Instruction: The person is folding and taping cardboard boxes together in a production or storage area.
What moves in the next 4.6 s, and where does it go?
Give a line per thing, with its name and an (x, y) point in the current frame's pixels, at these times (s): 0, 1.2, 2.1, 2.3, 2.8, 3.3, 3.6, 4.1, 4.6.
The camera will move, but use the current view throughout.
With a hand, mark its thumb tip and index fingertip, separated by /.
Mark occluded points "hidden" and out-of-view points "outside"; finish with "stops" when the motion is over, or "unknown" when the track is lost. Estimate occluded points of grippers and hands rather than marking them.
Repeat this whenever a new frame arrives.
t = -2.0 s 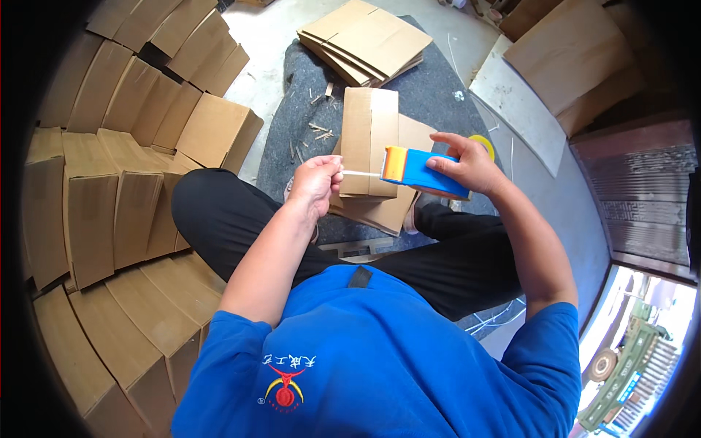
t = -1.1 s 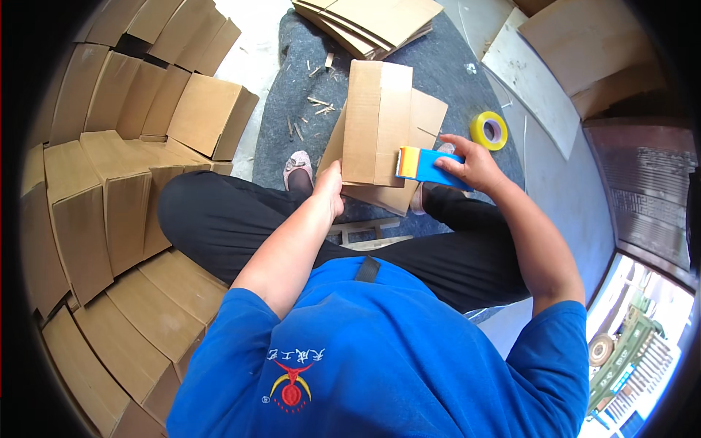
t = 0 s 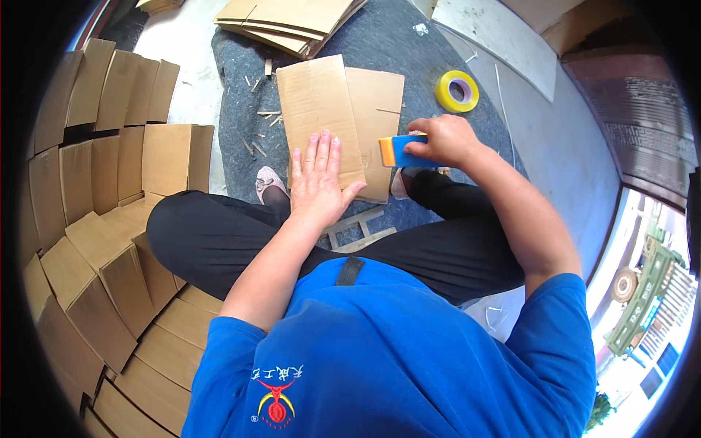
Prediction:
small brown cardboard box: hidden (333, 118) (326, 117) (325, 117) (321, 119) (322, 127) (319, 120) (350, 117) (338, 123)
blue and orange tape dispenser: (414, 152) (403, 195) (397, 186) (396, 186) (392, 197) (381, 207) (406, 185) (452, 126) (408, 143)
right hand: (413, 150)/(414, 131) (372, 196)/(370, 171) (364, 189)/(355, 153) (361, 189)/(352, 155) (357, 192)/(355, 163) (347, 217)/(344, 205) (380, 186)/(379, 183) (448, 122)/(450, 116) (426, 141)/(416, 118)

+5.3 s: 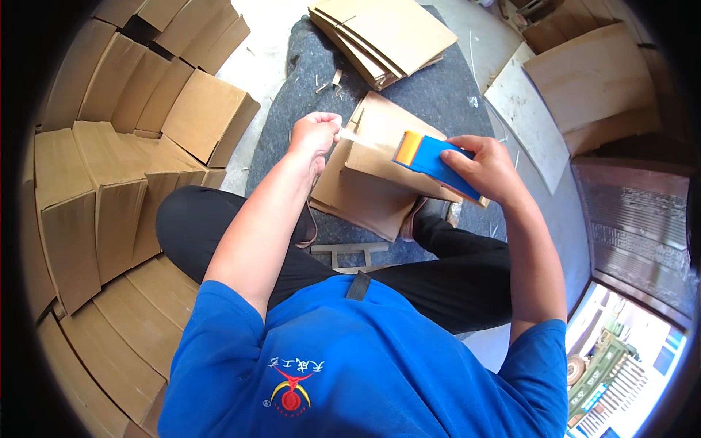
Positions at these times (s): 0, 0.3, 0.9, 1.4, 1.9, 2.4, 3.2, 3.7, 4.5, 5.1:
small brown cardboard box: (396, 159) (396, 159) (396, 159) (404, 159) (409, 160) (409, 158) (419, 163) (423, 165) (413, 163) (414, 164)
blue and orange tape dispenser: (438, 164) (426, 154) (417, 153) (421, 155) (511, 192) (498, 191) (532, 194) (499, 197) (509, 199) (480, 190)
left hand: (340, 124)/(341, 120) (335, 129)/(336, 125) (333, 148)/(329, 151) (367, 123)/(356, 126) (357, 121)/(351, 127) (351, 122)/(333, 107) (392, 154)/(381, 116) (393, 161)/(383, 118) (452, 193)/(461, 155) (448, 200)/(460, 156)
right hand: (448, 153)/(451, 144) (427, 139)/(430, 133) (419, 143)/(423, 139) (412, 142)/(419, 137) (518, 189)/(515, 182) (501, 188)/(499, 179) (539, 191)/(533, 180) (503, 195)/(501, 185) (515, 197)/(511, 185) (481, 186)/(485, 188)

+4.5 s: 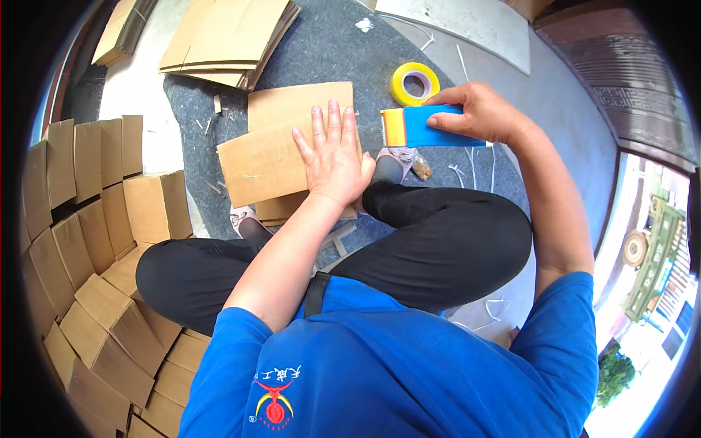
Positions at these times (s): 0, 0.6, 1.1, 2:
blue and orange tape dispenser: (433, 126) (392, 134) (404, 149) (421, 158)
left hand: (365, 154)/(347, 108) (367, 163)/(348, 109) (336, 156)/(341, 136) (250, 169)/(240, 170)
right hand: (436, 121)/(430, 105) (388, 130)/(400, 127) (370, 152)/(364, 123) (377, 164)/(368, 109)

